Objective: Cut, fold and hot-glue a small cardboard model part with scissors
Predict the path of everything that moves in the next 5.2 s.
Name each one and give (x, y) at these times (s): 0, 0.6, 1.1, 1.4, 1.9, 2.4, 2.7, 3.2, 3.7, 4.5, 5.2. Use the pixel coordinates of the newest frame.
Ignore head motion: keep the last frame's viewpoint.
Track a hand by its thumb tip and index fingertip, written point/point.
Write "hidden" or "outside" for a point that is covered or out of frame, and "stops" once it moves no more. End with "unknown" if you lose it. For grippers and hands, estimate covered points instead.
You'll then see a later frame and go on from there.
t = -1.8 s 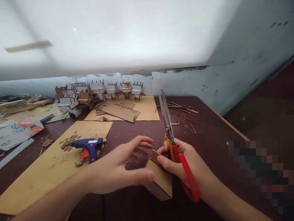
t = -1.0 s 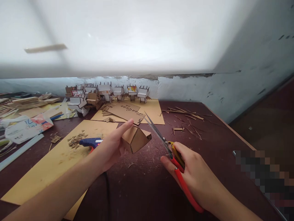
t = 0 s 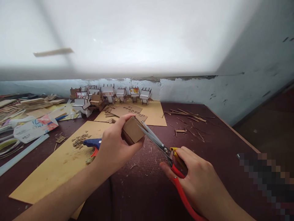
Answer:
small brown cardboard model part: (133, 131) (133, 131) (133, 131) (133, 131) (136, 135) (137, 135) (138, 134) (148, 136) (145, 139) (147, 137) (135, 133)
scissors with red and yellow handles: (170, 158) (171, 160) (171, 161) (171, 160) (171, 161) (171, 164) (172, 160) (180, 144) (185, 138) (187, 140) (182, 148)
left hand: (141, 136)/(136, 117) (141, 137)/(137, 118) (141, 137)/(137, 118) (142, 137)/(137, 118) (143, 140)/(140, 119) (143, 142)/(142, 120) (144, 142)/(142, 121) (149, 148)/(148, 125) (139, 152)/(148, 128) (148, 136)/(147, 124) (131, 117)/(137, 122)
right hand: (161, 161)/(178, 168) (161, 162)/(180, 173) (162, 162)/(183, 174) (163, 162)/(183, 174) (161, 168)/(178, 172) (164, 163)/(178, 176) (166, 157)/(181, 172) (176, 147)/(187, 150) (187, 145)/(192, 140) (177, 142)/(188, 150) (172, 151)/(192, 158)

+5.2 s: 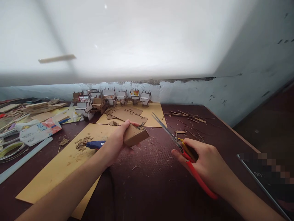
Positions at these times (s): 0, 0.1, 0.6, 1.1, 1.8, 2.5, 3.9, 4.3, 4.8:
small brown cardboard model part: (136, 134) (136, 134) (140, 140) (145, 144) (148, 151) (147, 149) (132, 129) (128, 131) (126, 129)
scissors with red and yellow handles: (181, 149) (180, 148) (183, 147) (181, 150) (177, 154) (178, 153) (179, 150) (175, 158) (173, 160)
left hand: (132, 120)/(138, 124) (132, 120)/(138, 126) (150, 155)/(144, 135) (150, 162)/(146, 140) (156, 157)/(158, 146) (153, 152)/(156, 140) (137, 132)/(134, 115) (123, 130)/(134, 116) (120, 128)/(130, 115)
right hand: (172, 151)/(192, 158) (171, 153)/(191, 159) (172, 148)/(192, 157) (170, 151)/(190, 159) (166, 153)/(173, 171) (167, 153)/(174, 168) (169, 154)/(186, 165) (165, 162)/(183, 169) (164, 167)/(185, 171)

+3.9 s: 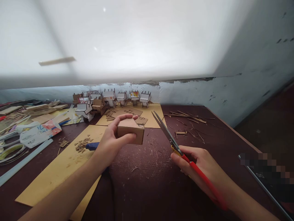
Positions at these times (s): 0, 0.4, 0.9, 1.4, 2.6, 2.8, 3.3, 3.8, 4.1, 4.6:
small brown cardboard model part: (131, 131) (127, 132) (125, 130) (125, 131) (122, 130) (127, 127) (128, 127) (127, 129) (127, 131) (126, 134)
scissors with red and yellow handles: (179, 152) (175, 159) (173, 162) (172, 165) (174, 161) (179, 153) (173, 154) (173, 157) (174, 157) (174, 159)
left hand: (136, 134)/(133, 116) (122, 132)/(133, 117) (118, 130)/(129, 116) (117, 132)/(127, 116) (115, 130)/(125, 112) (123, 134)/(124, 113) (133, 138)/(132, 113) (129, 141)/(132, 117) (126, 144)/(132, 119) (120, 146)/(133, 122)
right hand: (168, 155)/(186, 166) (165, 164)/(183, 171) (164, 169)/(185, 173) (162, 171)/(186, 176) (167, 161)/(187, 171) (168, 155)/(188, 164) (166, 159)/(176, 156) (165, 162)/(177, 162) (166, 163)/(183, 168) (167, 165)/(186, 170)

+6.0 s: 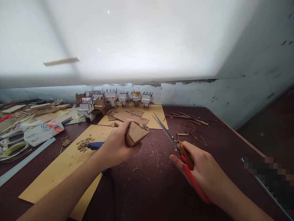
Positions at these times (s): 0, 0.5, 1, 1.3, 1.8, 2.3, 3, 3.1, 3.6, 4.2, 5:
small brown cardboard model part: (137, 133) (136, 133) (140, 130) (138, 130) (135, 129) (135, 130) (132, 127) (131, 127) (134, 130) stops
scissors with red and yellow handles: (181, 152) (175, 163) (175, 160) (175, 160) (174, 162) (176, 162) (178, 160) stops
left hand: (140, 143)/(139, 126) (146, 142)/(135, 126) (140, 130)/(141, 122) (139, 129)/(136, 124) (146, 135)/(142, 128) (145, 134)/(141, 134) (138, 125)/(135, 130) (137, 124)/(135, 129) (141, 129)/(135, 136) (141, 129)/(136, 137) (139, 129)/(133, 138)
right hand: (170, 155)/(187, 162) (165, 165)/(187, 177) (167, 163)/(184, 173) (167, 163)/(185, 173) (165, 165)/(182, 174) (168, 165)/(187, 176) (170, 165)/(191, 173) (169, 166)/(190, 172) (168, 164)/(186, 171) (168, 163)/(188, 172) (180, 164)/(190, 173)

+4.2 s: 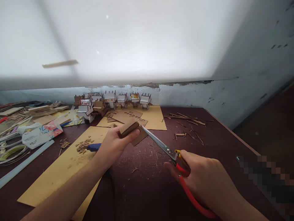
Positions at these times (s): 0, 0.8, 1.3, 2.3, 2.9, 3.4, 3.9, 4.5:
scissors with red and yellow handles: (175, 158) (176, 159) (174, 153) (173, 159) (177, 154) (173, 157) (174, 158) (180, 151)
left hand: (140, 130)/(135, 138) (138, 130)/(132, 138) (137, 127)/(133, 133) (140, 130)/(132, 139) (141, 131)/(141, 128) (135, 128)/(139, 126) (135, 129)/(138, 130) (139, 132)/(139, 123)
right hand: (167, 162)/(186, 171) (178, 163)/(188, 172) (167, 159)/(182, 164) (165, 163)/(186, 174) (167, 157)/(185, 166) (164, 163)/(177, 164) (167, 162)/(185, 171) (171, 151)/(192, 165)

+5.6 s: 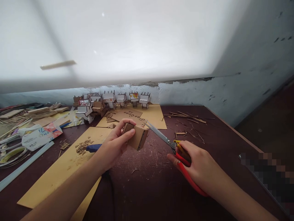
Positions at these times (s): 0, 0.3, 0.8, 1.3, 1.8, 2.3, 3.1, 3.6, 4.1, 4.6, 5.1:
small brown cardboard model part: (136, 135) (130, 131) (132, 127) (132, 133) (129, 129) (132, 130) (139, 141) (144, 144) (138, 145) (141, 144) (137, 145)
scissors with red and yellow handles: (176, 149) (177, 150) (185, 145) (183, 153) (180, 155) (176, 158) (180, 154) (180, 154) stops
left hand: (136, 129)/(134, 125) (131, 124)/(126, 121) (138, 134)/(128, 113) (143, 146)/(133, 115) (141, 140)/(123, 110) (142, 140)/(130, 114) (149, 153)/(135, 129) (141, 135)/(139, 132) (135, 128)/(146, 142) (133, 125)/(149, 139) (133, 124)/(146, 143)
right hand: (168, 154)/(180, 158) (169, 155)/(181, 160) (173, 146)/(194, 157) (171, 153)/(193, 166) (167, 158)/(190, 169) (164, 160)/(187, 170) (168, 153)/(190, 166) (167, 155)/(190, 167) stops

